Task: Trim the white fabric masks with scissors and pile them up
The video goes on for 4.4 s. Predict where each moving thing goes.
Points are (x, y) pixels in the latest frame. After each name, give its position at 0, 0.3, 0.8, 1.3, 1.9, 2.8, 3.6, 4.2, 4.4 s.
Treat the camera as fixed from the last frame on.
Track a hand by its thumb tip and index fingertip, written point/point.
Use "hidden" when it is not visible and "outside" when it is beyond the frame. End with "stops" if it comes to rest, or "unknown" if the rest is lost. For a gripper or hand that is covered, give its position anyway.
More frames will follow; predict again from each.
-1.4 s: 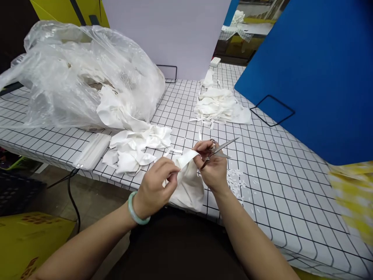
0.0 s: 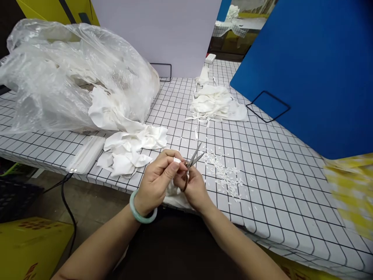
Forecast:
metal scissors with brown handles: (191, 163) (199, 181) (203, 189) (205, 191) (227, 196) (214, 160) (165, 126) (197, 144) (186, 158)
white fabric mask: (177, 194) (184, 193) (189, 191) (189, 191) (184, 180) (184, 179) (210, 98) stops
white fabric mask: (147, 135) (147, 135) (147, 135) (147, 135) (147, 135) (147, 135) (147, 135) (162, 137) (162, 137)
left hand: (178, 164)/(187, 172) (183, 168)/(189, 180) (193, 178)/(196, 193) (195, 182)/(202, 193) (225, 185)/(227, 198) (196, 156)/(200, 153) (165, 153)/(165, 153) (188, 172)/(192, 181) (210, 218)/(205, 216)
right hand: (170, 174)/(178, 170) (188, 197)/(196, 191) (195, 204)/(215, 205) (195, 203)/(217, 207) (217, 202)/(239, 215) (198, 162)/(202, 159) (165, 131)/(166, 128) (186, 144)/(190, 151) (176, 171)/(183, 171)

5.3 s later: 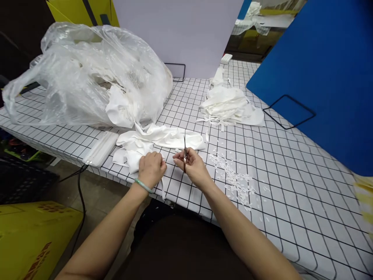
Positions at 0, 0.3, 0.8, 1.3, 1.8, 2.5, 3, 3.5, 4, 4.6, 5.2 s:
metal scissors with brown handles: (185, 152) (198, 152) (210, 144) (213, 140) (193, 156) (202, 161) (214, 190) (214, 189) (217, 190) (266, 203) (266, 210)
white fabric mask: (132, 156) (127, 153) (185, 169) (190, 169) (187, 171) (190, 184) (194, 172) (194, 171) (194, 169) (201, 166) (198, 179)
left hand: (163, 162)/(161, 165) (155, 154)/(160, 150) (190, 148)/(193, 147) (171, 158)/(171, 158) (175, 180)/(171, 187) (185, 161)/(195, 173) (201, 177)/(207, 190) (205, 178)/(212, 189) (208, 179)/(213, 190) (247, 184)/(247, 196) (173, 160)/(171, 160)
right hand: (172, 159)/(182, 157) (185, 158)/(194, 157) (190, 157)/(197, 152) (197, 150)/(204, 143) (186, 176)/(192, 167) (188, 171)/(192, 169) (204, 204)/(224, 208) (204, 200)/(225, 207) (206, 200)/(228, 209) (250, 200)/(249, 207) (231, 215)/(239, 216)

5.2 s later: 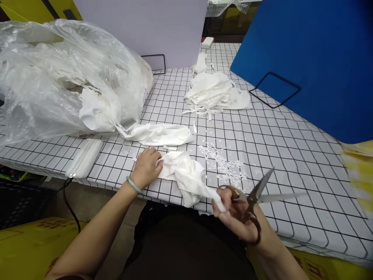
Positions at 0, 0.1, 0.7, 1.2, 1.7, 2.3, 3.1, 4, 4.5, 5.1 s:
metal scissors with brown handles: (253, 199) (278, 208) (244, 186) (224, 184) (186, 155) (185, 161) (197, 190) (199, 190) (221, 195) (201, 184)
white fabric mask: (186, 176) (186, 175) (176, 173) (171, 171) (173, 171) (172, 165) (177, 164) (178, 164) (185, 162) (178, 174)
left hand: (160, 160)/(159, 159) (152, 147)/(152, 151) (154, 153)/(153, 154) (134, 163)/(130, 168) (156, 214)/(160, 211) (170, 176)/(176, 186) (183, 178)/(182, 195) (188, 183)/(195, 197) (217, 184)/(220, 196) (168, 179)/(165, 158)
right hand: (219, 209)/(228, 209) (237, 225)/(245, 221) (211, 198)/(218, 197) (199, 197)/(206, 193) (172, 167)/(176, 158) (168, 180)/(175, 172) (186, 207)/(207, 204) (189, 205)/(214, 208) (211, 201)/(233, 213) (194, 196)/(200, 179)

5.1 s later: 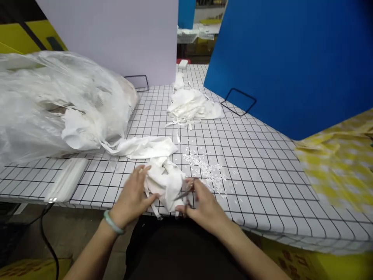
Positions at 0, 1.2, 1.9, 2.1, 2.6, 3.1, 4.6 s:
metal scissors with brown handles: (186, 191) (167, 137) (163, 158) (162, 155) (177, 155) (152, 161) (161, 151)
white fabric mask: (166, 184) (175, 103) (175, 103) (175, 103) hidden hidden hidden
white fabric mask: (146, 147) (155, 147) (149, 178) (150, 177) (162, 183) (152, 194) (144, 179)
left hand: (156, 190)/(152, 170) (144, 146)/(145, 145) (127, 159)/(126, 163) (126, 164)/(122, 162) (148, 180)/(149, 191) (143, 171)/(155, 182) (137, 187)/(153, 192)
right hand: (182, 204)/(186, 187) (168, 143)/(168, 139) (142, 167)/(155, 161) (143, 172)/(155, 164) (165, 176)/(172, 166) (138, 185)/(146, 173) (136, 167)/(153, 157)

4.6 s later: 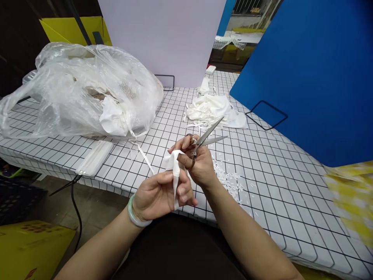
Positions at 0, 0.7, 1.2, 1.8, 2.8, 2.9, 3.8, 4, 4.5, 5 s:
metal scissors with brown handles: (198, 145) (186, 181) (207, 190) (211, 188) (235, 191) (225, 186) (198, 154) (202, 156) (195, 159) (198, 183)
white fabric mask: (175, 167) (174, 179) (171, 174) (172, 174) (185, 185) (178, 184) (178, 175) (181, 181) (183, 188) (181, 193)
left hand: (174, 171)/(185, 180) (171, 160)/(179, 171) (197, 176)/(201, 189) (202, 179)/(210, 188) (180, 171)/(184, 176) (157, 168)/(167, 167) (170, 176)/(183, 186) (175, 171)/(183, 178) (184, 166)/(190, 175) (186, 169)/(191, 183)
right hand: (174, 154)/(186, 149) (172, 185)/(179, 179) (197, 204)/(217, 206) (200, 198)/(221, 204) (220, 191)/(223, 191) (211, 189)/(215, 188) (177, 160)/(183, 159) (181, 162)/(187, 162) (177, 168)/(182, 169) (189, 196)/(204, 195)

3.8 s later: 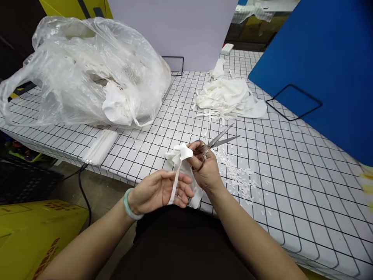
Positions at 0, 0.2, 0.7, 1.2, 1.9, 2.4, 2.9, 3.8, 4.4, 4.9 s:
metal scissors with brown handles: (209, 146) (213, 149) (204, 152) (207, 178) (209, 180) (227, 188) (227, 189) (204, 137) (180, 140) (205, 149)
white fabric mask: (184, 167) (187, 174) (189, 181) (186, 186) (179, 171) (179, 167) (181, 177) (216, 90) (216, 90) hidden
white fabric mask: (118, 103) (118, 103) (118, 103) (118, 103) (118, 103) (118, 103) (118, 103) (118, 103) (119, 103) (167, 178)
left hand: (175, 170)/(189, 181) (182, 165)/(190, 173) (192, 160)/(199, 170) (194, 163)/(199, 178) (200, 171)/(207, 185) (225, 176)/(228, 190) (185, 174)/(181, 162) (210, 128)/(215, 132) (130, 108)/(131, 105) (141, 154)/(146, 155)
right hand: (184, 153)/(191, 152) (188, 156)/(194, 155) (183, 162)/(189, 162) (196, 192)/(213, 191) (197, 192)/(217, 197) (216, 193)/(238, 207) (209, 195)/(216, 180) (202, 144)/(200, 141) (170, 144)/(176, 149) (194, 154)/(195, 156)

